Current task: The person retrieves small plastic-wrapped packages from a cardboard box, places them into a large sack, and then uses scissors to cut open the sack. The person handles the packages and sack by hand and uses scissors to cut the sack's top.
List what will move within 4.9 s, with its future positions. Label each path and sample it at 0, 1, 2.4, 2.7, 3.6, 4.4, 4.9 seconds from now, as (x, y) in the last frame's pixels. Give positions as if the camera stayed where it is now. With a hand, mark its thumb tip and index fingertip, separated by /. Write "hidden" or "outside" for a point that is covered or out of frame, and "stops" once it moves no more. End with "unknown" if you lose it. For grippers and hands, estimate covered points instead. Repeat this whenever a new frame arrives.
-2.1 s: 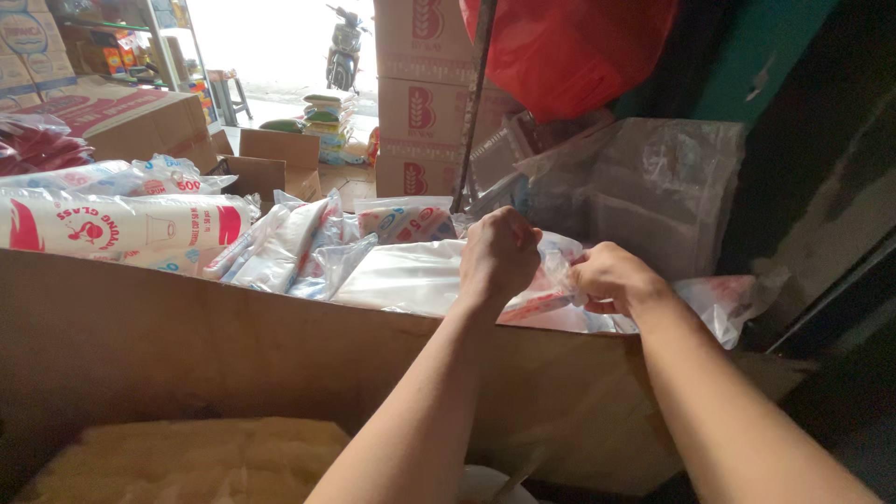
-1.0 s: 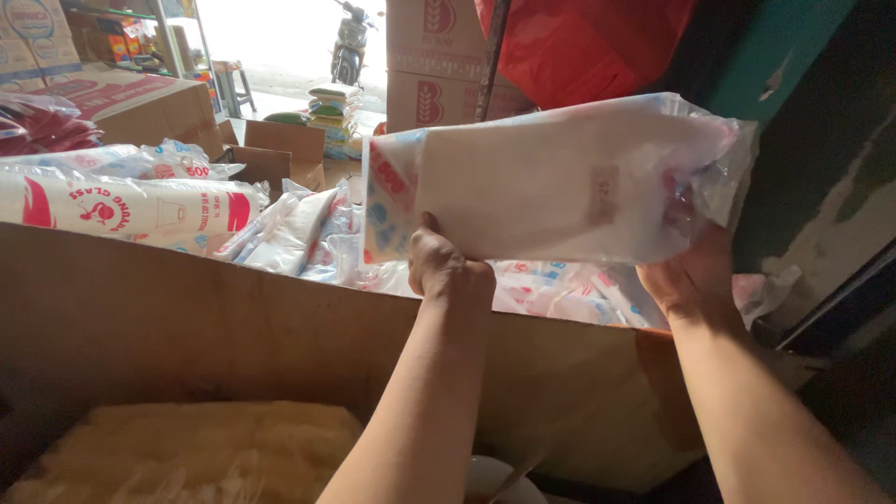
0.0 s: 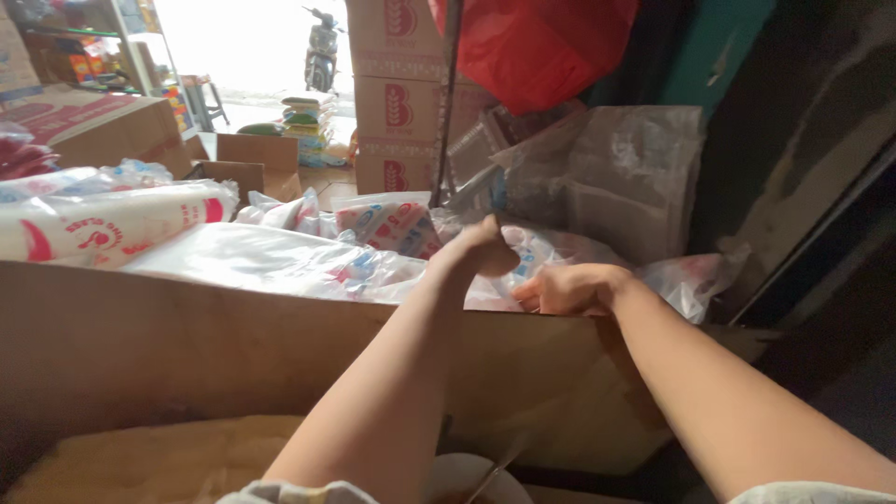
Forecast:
large clear bag of printed plastic packs: (539, 259) (491, 278) (523, 239) (533, 263) (537, 272) (543, 275) (545, 272)
left hand: (499, 256)/(496, 243) (478, 300)/(455, 290) (427, 168)/(426, 172) (439, 196)/(443, 202) (428, 235)/(438, 251) stops
right hand: (538, 325)/(505, 312) (506, 288)/(500, 280) (617, 198)/(626, 199) (458, 222)/(442, 195) (455, 240)/(456, 222) (464, 241)/(449, 219) (474, 233)/(464, 225)

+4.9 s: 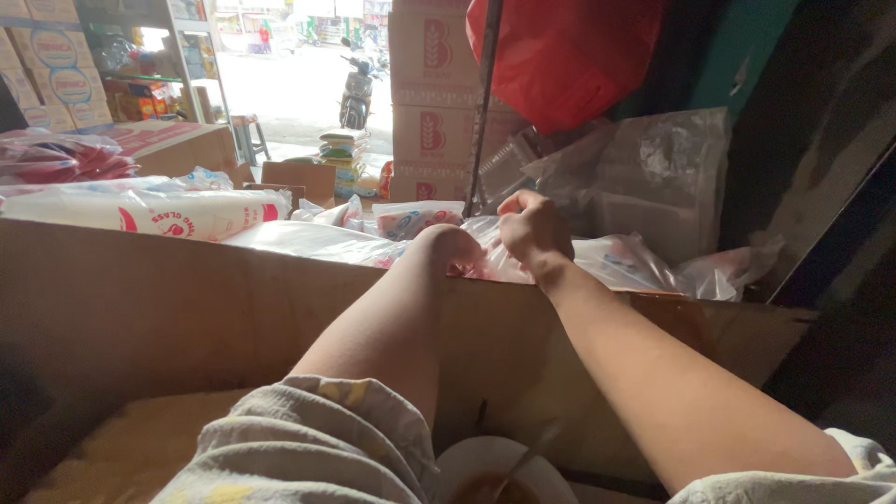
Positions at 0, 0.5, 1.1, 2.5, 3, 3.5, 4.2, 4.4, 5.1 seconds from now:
large clear bag of printed plastic packs: (581, 262) (542, 242) (483, 220) (450, 238) (474, 225) (532, 215) (607, 221) (630, 252) (697, 259)
small red and blue printed pack of plastic bags: hidden hidden hidden hidden hidden hidden (619, 195) (654, 238) (746, 299)
left hand: (469, 222)/(477, 240) (450, 192)/(460, 210) (450, 162)/(453, 167) (442, 211)/(416, 213) (477, 169)/(465, 173) (555, 216)/(496, 144) (604, 268)/(595, 223) (611, 276)/(634, 258) (646, 278)/(629, 274)
right hand: (513, 223)/(503, 217) (519, 227)/(506, 206) (473, 192)/(490, 191) (457, 270)/(471, 271) (457, 231)/(497, 222) (560, 168)/(553, 175) (683, 140)/(676, 145) (736, 210)/(726, 215) (871, 318)/(853, 332)

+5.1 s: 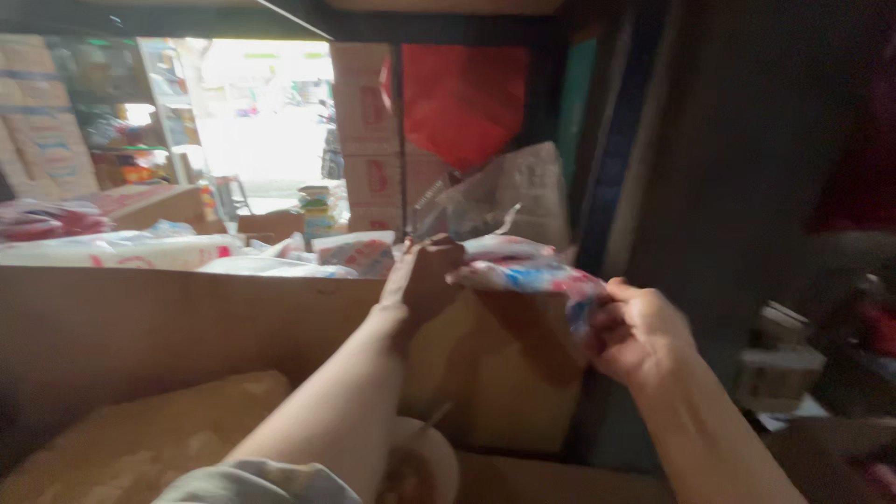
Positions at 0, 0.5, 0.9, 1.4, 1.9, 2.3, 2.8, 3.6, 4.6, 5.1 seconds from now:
large clear bag of printed plastic packs: (497, 252) (476, 262) (462, 261) (483, 261) (482, 264) (496, 270) (504, 264) (483, 264) stops
small red and blue printed pack of plastic bags: (539, 277) (529, 267) (494, 267) (531, 278) (590, 319) (658, 331) (700, 359) (660, 391) outside outside
small white pack of plastic bags with size label: hidden hidden hidden hidden hidden hidden hidden (563, 284) (800, 476) outside
left hand: (463, 269)/(454, 268) (492, 286)/(460, 278) (479, 283)/(463, 279) (472, 287)/(484, 264) (487, 304)/(482, 262) (487, 294)/(493, 266) (504, 282)/(497, 273) (541, 286)/(543, 282) (796, 346)/(784, 359) outside
right hand: (614, 279)/(603, 290) (572, 242)/(566, 281) (517, 237)/(516, 260) (562, 271)/(555, 273) (658, 360)/(644, 355) (768, 369)/(732, 328) (767, 371)/(754, 351) (691, 366)/(683, 350) (847, 495)/(824, 463) outside

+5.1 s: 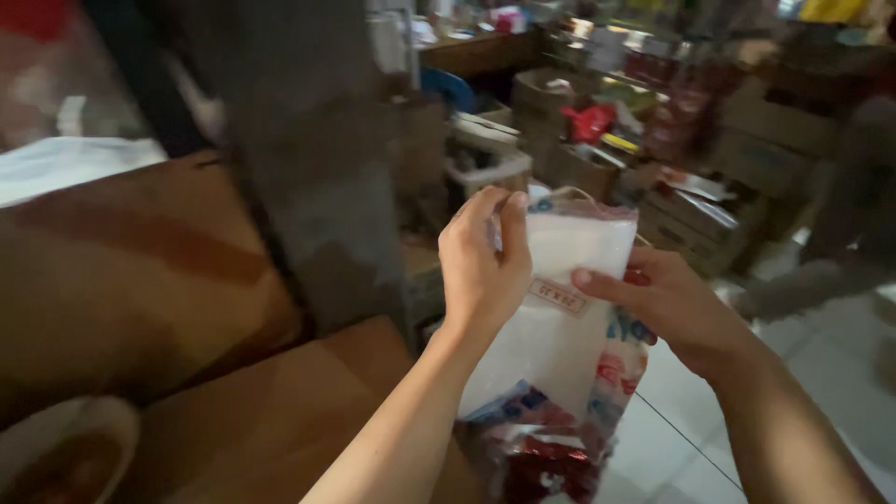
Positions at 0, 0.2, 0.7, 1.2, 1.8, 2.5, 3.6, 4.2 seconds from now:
small red and blue printed pack of plastic bags: (619, 371) (697, 405) (889, 498) outside outside outside outside outside
small white pack of plastic bags with size label: (546, 322) (635, 342) (816, 424) outside outside outside outside outside
left hand: (518, 194)/(518, 199) (619, 223)/(613, 230) (818, 312)/(805, 323) outside outside outside outside outside
right hand: (582, 277)/(574, 268) (665, 303)/(657, 308) (858, 401)/(844, 409) outside outside outside outside outside

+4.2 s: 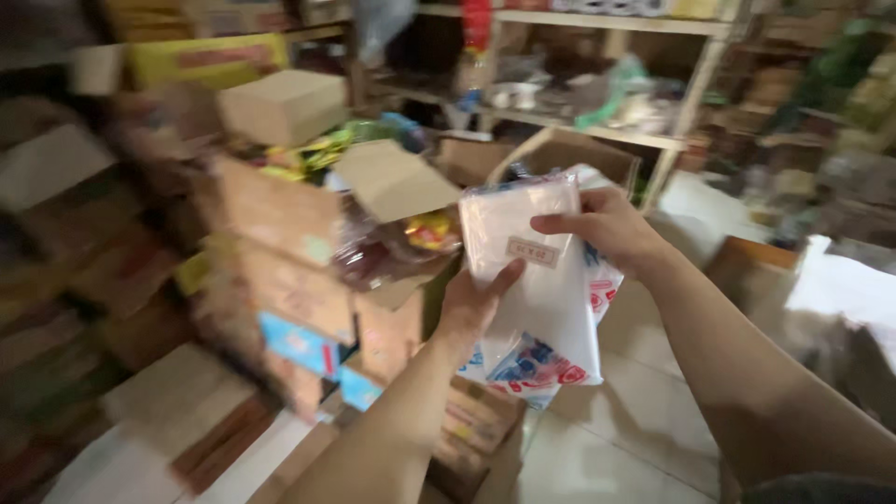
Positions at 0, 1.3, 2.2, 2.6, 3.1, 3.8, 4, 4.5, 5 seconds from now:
small red and blue printed pack of plastic bags: (602, 280) (813, 191) (786, 199) (809, 205) (792, 169) (775, 186) (795, 186) (887, 188) outside
small white pack of plastic bags with size label: (532, 284) (750, 223) (735, 216) (760, 228) (745, 190) (737, 171) (762, 171) (854, 175) outside
left hand: (518, 267)/(512, 268) (758, 203)/(741, 208) (734, 195)/(723, 205) (755, 203)/(751, 214) (739, 170)/(737, 183) (744, 159)/(736, 165) (773, 162)/(765, 168) (869, 169)/(860, 174) outside
right hand: (543, 226)/(543, 222) (800, 208)/(882, 191) (774, 208)/(762, 221) (801, 222)/(786, 233) (788, 181)/(781, 192) (784, 188)/(782, 192) (798, 190)/(797, 194) (891, 193)/(891, 200) outside

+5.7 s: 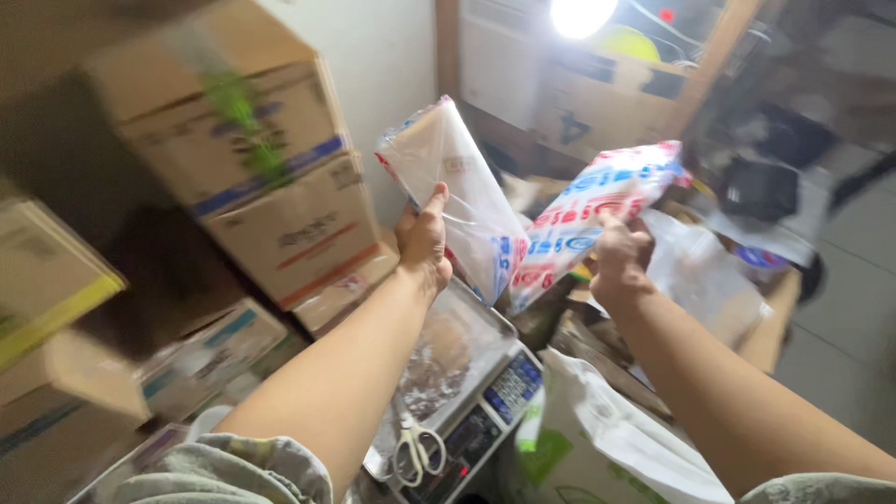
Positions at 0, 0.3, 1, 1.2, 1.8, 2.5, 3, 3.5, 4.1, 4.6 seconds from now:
small red and blue printed pack of plastic bags: (588, 217) (730, 260) (722, 318) (727, 309) (735, 333) (693, 406) outside stops
small white pack of plastic bags with size label: (455, 199) (567, 227) (630, 293) (632, 294) (666, 353) (611, 398) outside outside outside outside
left hand: (440, 184)/(438, 182) (543, 211)/(544, 206) (608, 275)/(612, 271) (606, 282)/(616, 275) (637, 314)/(639, 300) (578, 377)/(581, 351) (501, 484)/(522, 459) outside outside outside
right hand: (601, 214)/(607, 209) (746, 260)/(770, 260) (757, 304)/(792, 289) (760, 306)/(789, 287) (727, 298)/(737, 289) (662, 379)/(676, 355) outside/(599, 491) outside outside outside

